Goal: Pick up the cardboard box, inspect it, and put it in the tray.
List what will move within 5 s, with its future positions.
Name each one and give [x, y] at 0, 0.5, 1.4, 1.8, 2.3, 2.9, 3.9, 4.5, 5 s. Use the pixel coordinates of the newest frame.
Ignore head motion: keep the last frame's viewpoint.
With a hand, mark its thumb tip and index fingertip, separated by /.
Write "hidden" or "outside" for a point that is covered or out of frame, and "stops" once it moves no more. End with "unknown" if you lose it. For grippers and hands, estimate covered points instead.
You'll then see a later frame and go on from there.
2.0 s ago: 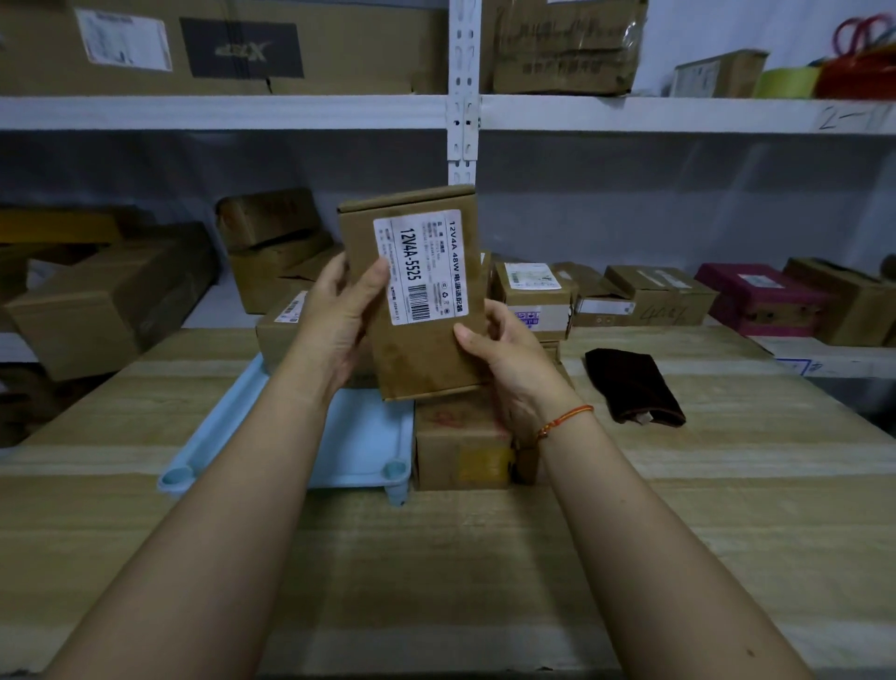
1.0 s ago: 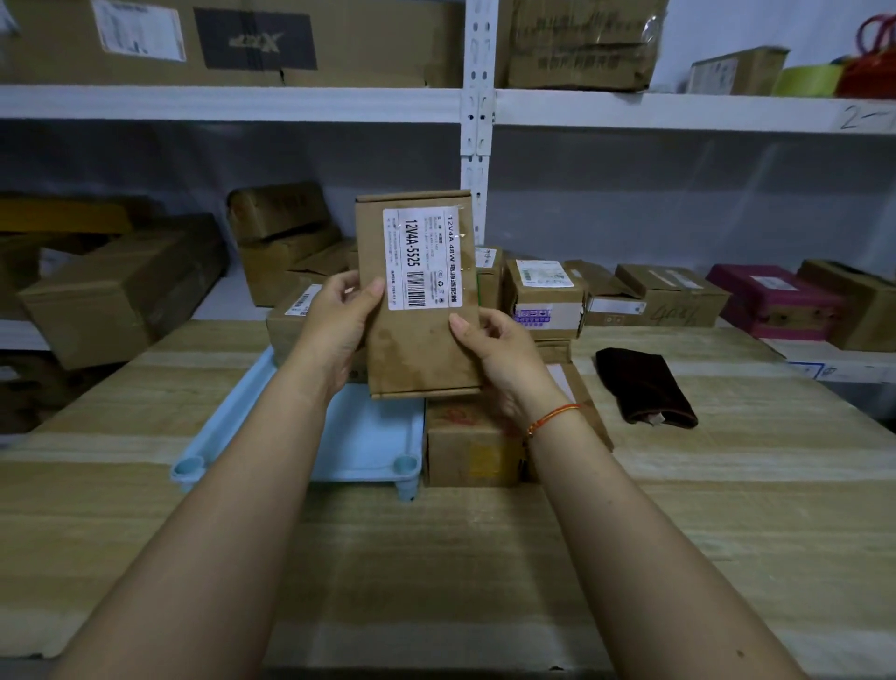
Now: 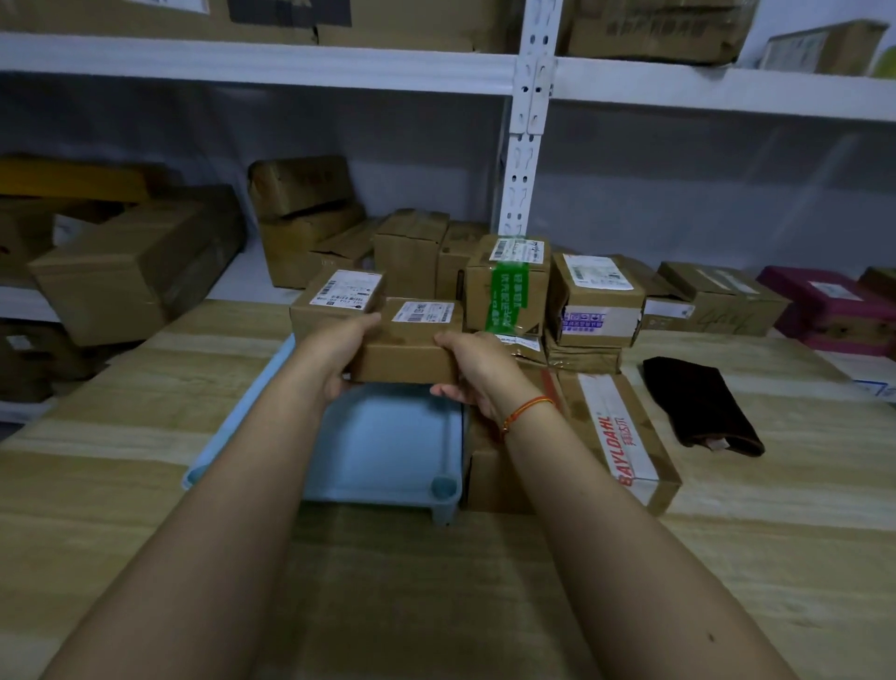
flat cardboard box with 12V4A label: [409, 338] [409, 316] [423, 317] [424, 325] stops
cardboard box with yellow tape: [494, 470] [494, 470] [494, 470] [494, 470] [521, 427] [535, 405] [554, 340] [537, 343] [524, 346]
left hand: [383, 315]/[376, 321] [397, 328]/[367, 345] [395, 313]/[373, 311] [498, 354]/[488, 353] [468, 349]/[485, 360] [478, 342]/[502, 345] [513, 315]/[505, 308] [537, 371]/[491, 325] [564, 383]/[468, 314]
right hand: [435, 334]/[443, 345] [406, 335]/[426, 326] [464, 322]/[453, 321] [570, 370]/[581, 381] [573, 371]/[579, 386] [565, 373]/[553, 365] [572, 354]/[581, 335] [571, 368]/[566, 357] [532, 416]/[563, 351]

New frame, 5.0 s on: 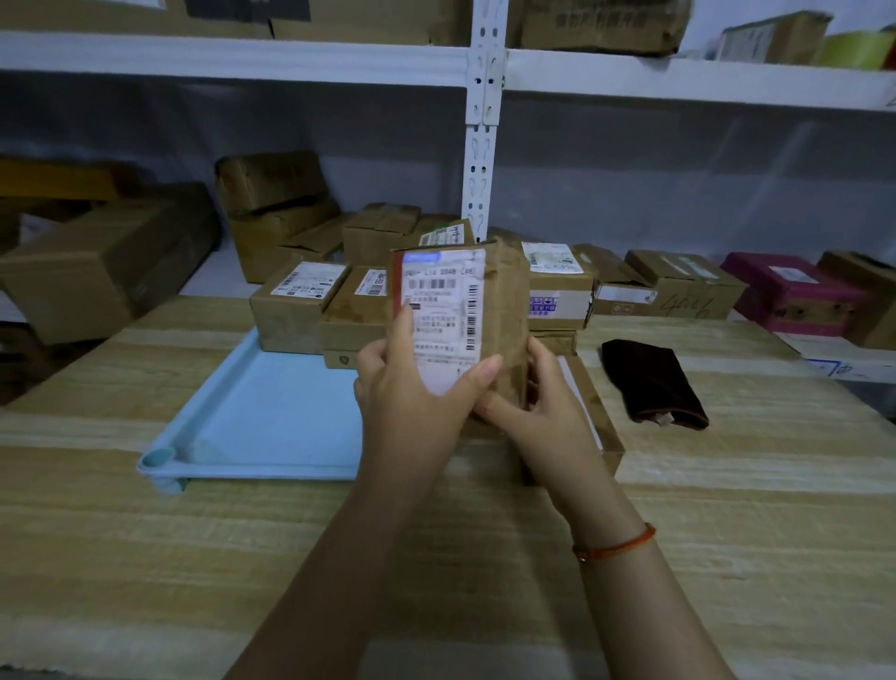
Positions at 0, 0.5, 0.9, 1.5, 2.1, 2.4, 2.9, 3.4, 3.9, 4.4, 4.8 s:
cardboard box with yellow tape: [456, 322] [485, 335] [492, 335] [470, 328] [483, 330] [498, 343] [478, 372] [473, 382] [473, 369] [469, 364] [452, 347]
left hand: [491, 356]/[405, 294] [461, 375]/[452, 336] [463, 385]/[442, 334] [473, 378]/[404, 309] [521, 400]/[429, 320] [446, 364]/[428, 331] [381, 343]/[415, 321] [373, 326]/[411, 308] [395, 345]/[426, 346] [399, 310]/[419, 329] [409, 331]/[418, 332]
right hand: [459, 387]/[498, 328] [516, 396]/[514, 347] [529, 392]/[517, 346] [506, 379]/[536, 342] [481, 371]/[516, 324] [514, 365]/[510, 349] [533, 334]/[477, 391] [544, 332]/[467, 395] [485, 419]/[489, 366] [456, 453]/[524, 315] [437, 442]/[534, 310]

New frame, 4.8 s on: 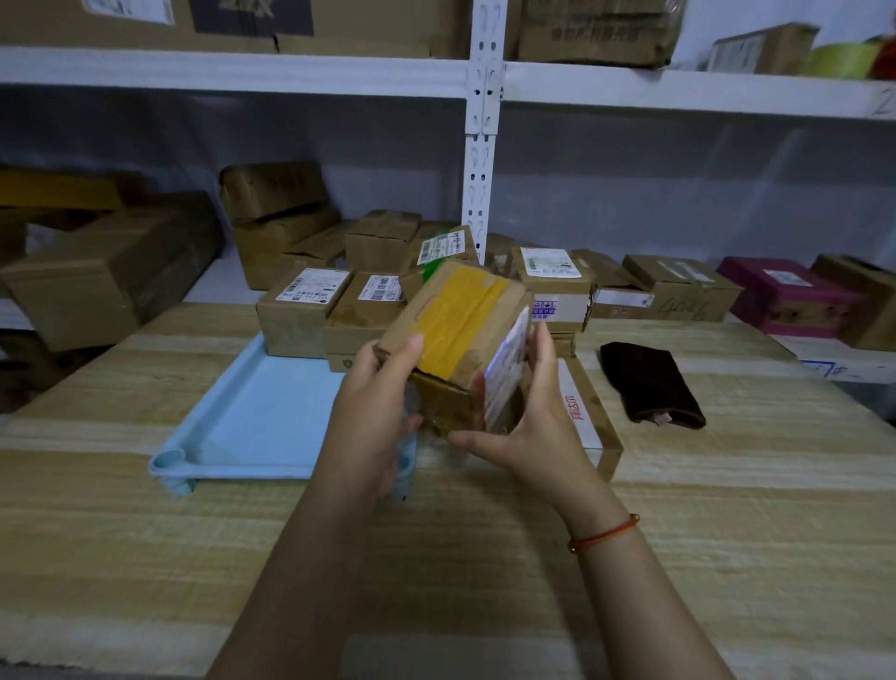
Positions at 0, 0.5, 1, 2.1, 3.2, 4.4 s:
cardboard box with yellow tape: [456, 348] [443, 353] [442, 357] [260, 378] [250, 371] [258, 378]
cardboard box with white BAYLDAHL tape: [581, 416] [581, 416] [581, 416] [581, 416] [581, 416] [536, 418]
left hand: [415, 333]/[423, 334] [381, 344]/[389, 339] [397, 318]/[391, 334] [227, 348]/[239, 366] [200, 350]/[211, 359] [496, 355]/[497, 364]
right hand: [442, 440]/[534, 312] [450, 411]/[521, 311] [472, 368]/[505, 308] [277, 399]/[302, 353] [256, 397]/[282, 383] [530, 357]/[527, 363]

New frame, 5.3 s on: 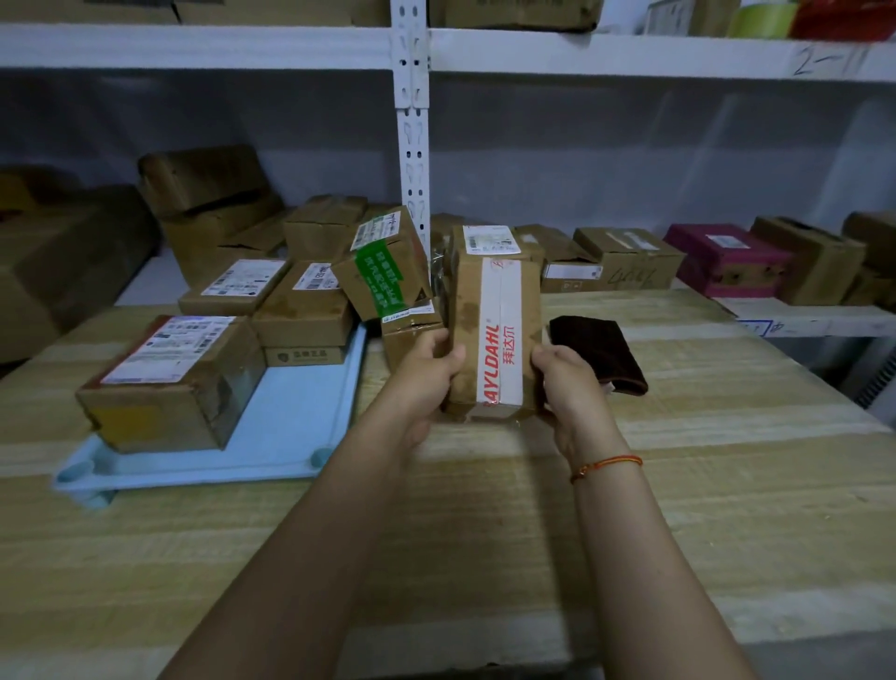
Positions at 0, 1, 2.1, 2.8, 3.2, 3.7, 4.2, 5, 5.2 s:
cardboard box with white BAYLDAHL tape: [496, 336] [436, 303] [471, 302] [461, 313] [449, 299] [427, 285] [435, 293] [260, 373] [244, 386]
left hand: [463, 346]/[461, 332] [429, 319]/[407, 305] [441, 331]/[427, 312] [433, 357]/[433, 317] [441, 312]/[448, 317] [432, 319]/[428, 315] [412, 320]/[426, 316] [223, 342]/[249, 357] [226, 368]/[237, 376]
right hand: [533, 351]/[520, 357] [430, 354]/[454, 328] [531, 341]/[461, 332] [527, 345]/[470, 337] [459, 348]/[495, 322] [455, 338]/[500, 293] [462, 351]/[465, 334] [303, 342]/[317, 369] [291, 354]/[303, 392]

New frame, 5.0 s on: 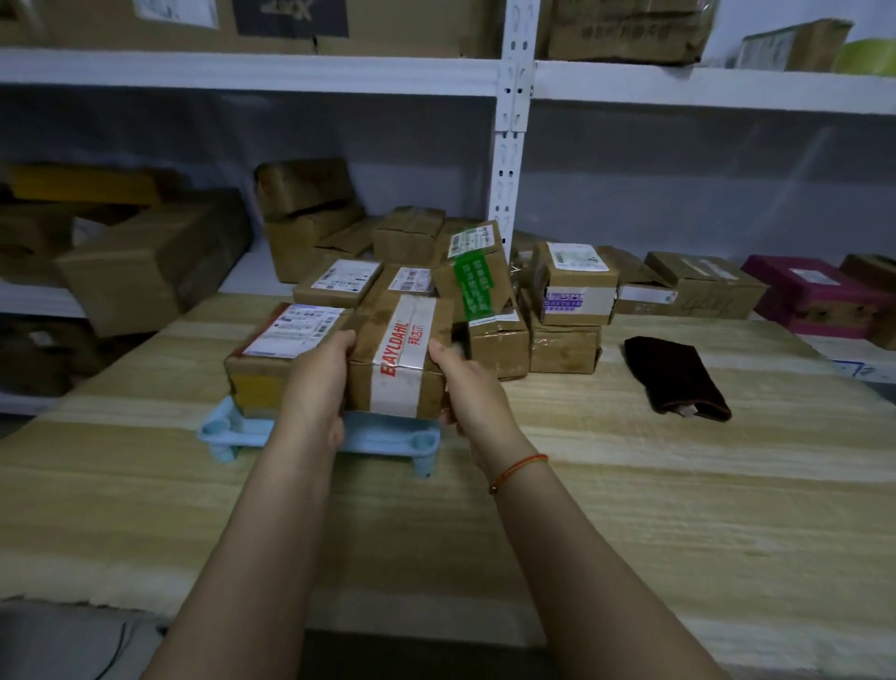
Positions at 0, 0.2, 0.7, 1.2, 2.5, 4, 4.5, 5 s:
cardboard box with white BAYLDAHL tape: [400, 355] [375, 366] [376, 378] [380, 379] [376, 364] stops
cardboard box with green tape: [472, 272] [472, 272] [472, 272] [472, 272] [477, 267] [507, 263] [521, 266] [533, 270]
left hand: [360, 327]/[380, 342] [356, 350]/[367, 357] [356, 365]/[356, 371] [351, 375]/[338, 381] [445, 278]/[405, 277] [472, 299]/[483, 285] [467, 270]/[482, 268] [489, 271]/[482, 263]
right hand: [427, 333]/[423, 361] [404, 344]/[406, 381] [383, 375]/[398, 381] [371, 405]/[400, 376] [497, 290]/[502, 302] [533, 291]/[535, 297] [559, 299]/[531, 298] [570, 310]/[512, 310]

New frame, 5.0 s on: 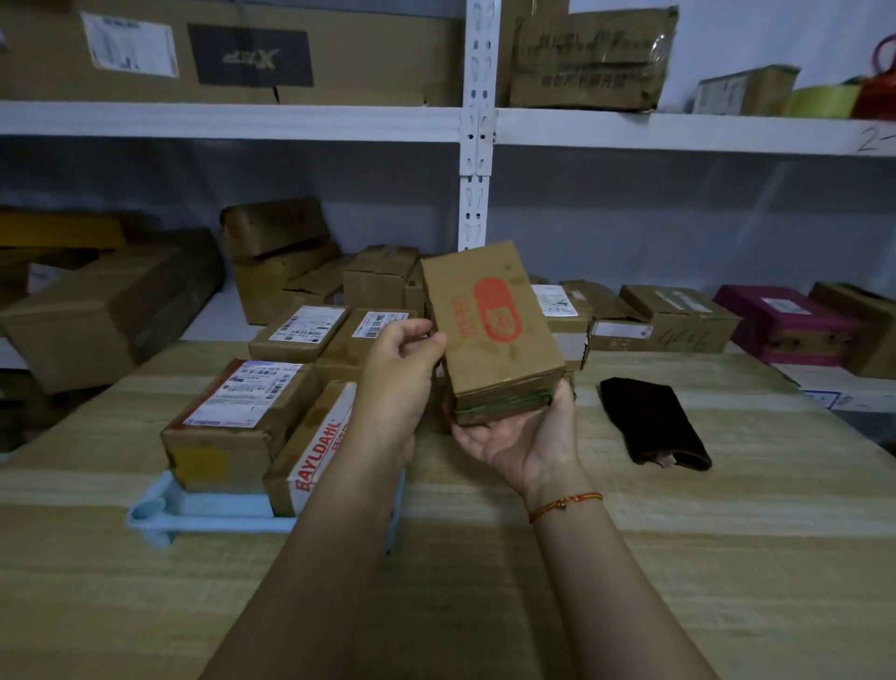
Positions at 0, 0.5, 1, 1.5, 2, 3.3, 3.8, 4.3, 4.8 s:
cardboard box with green tape: [491, 329] [495, 348] [480, 337] [490, 334] [474, 337] [468, 343] [461, 340] [462, 352] [462, 352]
left hand: [444, 332]/[438, 322] [430, 344]/[451, 328] [408, 318]/[419, 314] [444, 341]/[462, 343] [439, 331]/[462, 337] [437, 359]/[441, 362] [423, 373]/[429, 367] [405, 420]/[432, 355] [411, 426]/[436, 352]
right hand: [535, 366]/[475, 365] [535, 360]/[474, 365] [526, 345]/[486, 358] [459, 371]/[553, 338] [504, 359]/[545, 323] [528, 351]/[512, 358] [507, 361]/[493, 361] [479, 429]/[494, 355] [485, 428]/[499, 351]

